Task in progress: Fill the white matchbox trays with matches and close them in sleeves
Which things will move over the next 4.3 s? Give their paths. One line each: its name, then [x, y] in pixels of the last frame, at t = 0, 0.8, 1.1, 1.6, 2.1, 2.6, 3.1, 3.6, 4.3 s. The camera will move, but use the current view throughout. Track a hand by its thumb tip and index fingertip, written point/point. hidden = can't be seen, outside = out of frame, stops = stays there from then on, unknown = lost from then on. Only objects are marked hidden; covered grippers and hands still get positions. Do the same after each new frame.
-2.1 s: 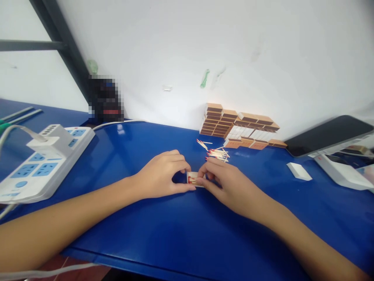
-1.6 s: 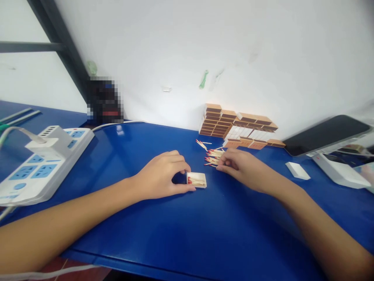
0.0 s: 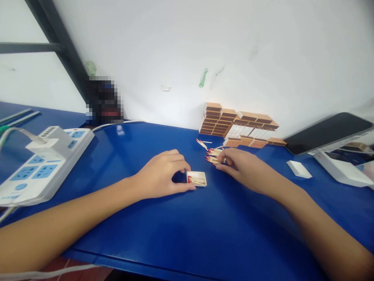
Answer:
small bunch of red-tipped matches: hidden [214, 165] [216, 165] [215, 166] [213, 163] [212, 166] [212, 166] [196, 181] [196, 180]
right hand: [218, 164]/[224, 167] [220, 165]/[225, 171] [221, 168]/[227, 172] [221, 168]/[226, 173] [214, 165]/[219, 164] [214, 165]/[219, 171] [215, 166]/[218, 172] [203, 180]/[205, 183] [201, 175]/[202, 179]

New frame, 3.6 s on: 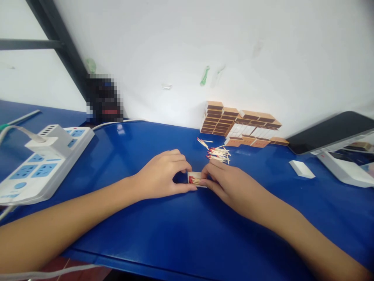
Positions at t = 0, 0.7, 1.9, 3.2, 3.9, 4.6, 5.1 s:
small bunch of red-tipped matches: hidden hidden [217, 156] [197, 177] [197, 177] [199, 181] hidden
right hand: [203, 179]/[205, 183] [201, 174]/[202, 178] [224, 153]/[221, 155] [202, 175]/[203, 178] [207, 177]/[209, 180] [199, 177]/[198, 177] [203, 171]/[204, 174]

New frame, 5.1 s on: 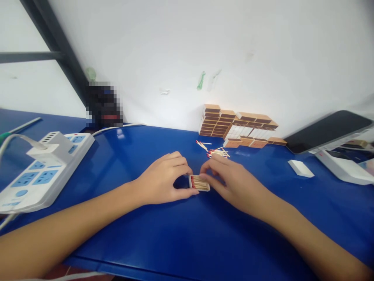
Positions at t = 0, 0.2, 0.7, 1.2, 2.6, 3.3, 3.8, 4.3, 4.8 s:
white matchbox tray: [199, 183] [199, 172] [198, 178] stops
small bunch of red-tipped matches: hidden [215, 163] [213, 164] [198, 180] hidden hidden hidden hidden hidden
left hand: [199, 193]/[193, 179] [199, 182]/[191, 169] [196, 187]/[191, 174] [197, 191]/[191, 177] stops
right hand: [204, 174]/[204, 177] [221, 153]/[224, 158] [215, 162]/[219, 167] [200, 181]/[204, 183] [206, 173]/[206, 176] [202, 177]/[201, 180] [202, 176]/[200, 181] [204, 178]/[202, 180] [224, 162]/[225, 163]

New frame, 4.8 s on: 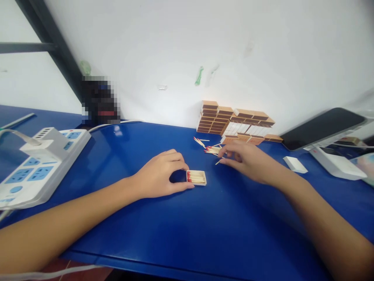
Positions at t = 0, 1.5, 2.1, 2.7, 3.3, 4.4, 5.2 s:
white matchbox tray: [196, 177] [197, 169] [195, 170] [195, 174] [196, 173] [196, 169] [195, 168]
small bunch of red-tipped matches: hidden [213, 152] [212, 155] [195, 173] hidden hidden hidden
left hand: [194, 187]/[191, 174] [195, 179]/[190, 167] [193, 181]/[188, 169] [193, 183]/[189, 171] [193, 182]/[190, 171] [194, 178]/[190, 167] [192, 178]/[190, 167]
right hand: [221, 158]/[222, 160] [211, 152]/[210, 152] [217, 156]/[221, 161] [202, 169]/[201, 172] [207, 155]/[210, 159] [221, 148]/[221, 152] [274, 135]/[278, 140]

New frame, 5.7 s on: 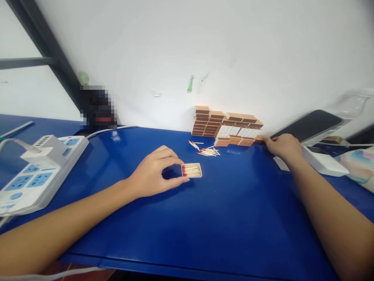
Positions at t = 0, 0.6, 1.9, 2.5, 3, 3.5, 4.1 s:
brown matchbox sleeve: [261, 138] [264, 139] hidden [253, 130] [207, 164] [196, 168] [189, 172]
left hand: [188, 179]/[187, 166] [189, 180]/[187, 167] [188, 181]/[187, 166] [187, 177]/[185, 163] [185, 174]/[183, 161] [186, 178]/[185, 163] [186, 187]/[185, 168]
right hand: [262, 136]/[269, 144] [266, 143]/[265, 136] unknown

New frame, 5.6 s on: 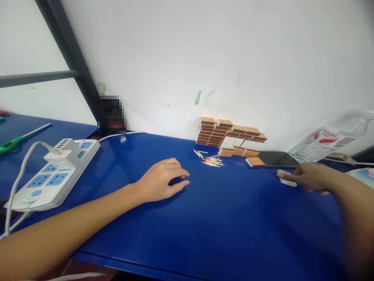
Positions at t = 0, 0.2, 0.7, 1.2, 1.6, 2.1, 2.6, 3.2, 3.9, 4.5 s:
white matchbox tray: [286, 178] [279, 176] [193, 184] [194, 185] [195, 186] [196, 185] [195, 186] [194, 187] [192, 189] [193, 192]
small bunch of red-tipped matches: [213, 162] [213, 162] [213, 162] [210, 163] [210, 165] [208, 167] [196, 182] [194, 186] [193, 189] [193, 194]
left hand: [188, 182]/[190, 178] [188, 182]/[190, 179] [194, 200]/[196, 179] [192, 195]/[196, 182] [193, 195]/[196, 176] [193, 194]/[198, 171] [193, 194]/[198, 169] [194, 194]/[198, 170] [193, 196]/[200, 172] [191, 197]/[202, 174]
right hand: [266, 156]/[278, 160] [268, 169]/[281, 174] [204, 177]/[205, 178] [209, 162]/[213, 164] [212, 165]/[215, 169] [208, 168]/[211, 171] [205, 181]/[203, 183] [198, 184]/[199, 189] [194, 189]/[196, 192] [193, 197]/[197, 199]

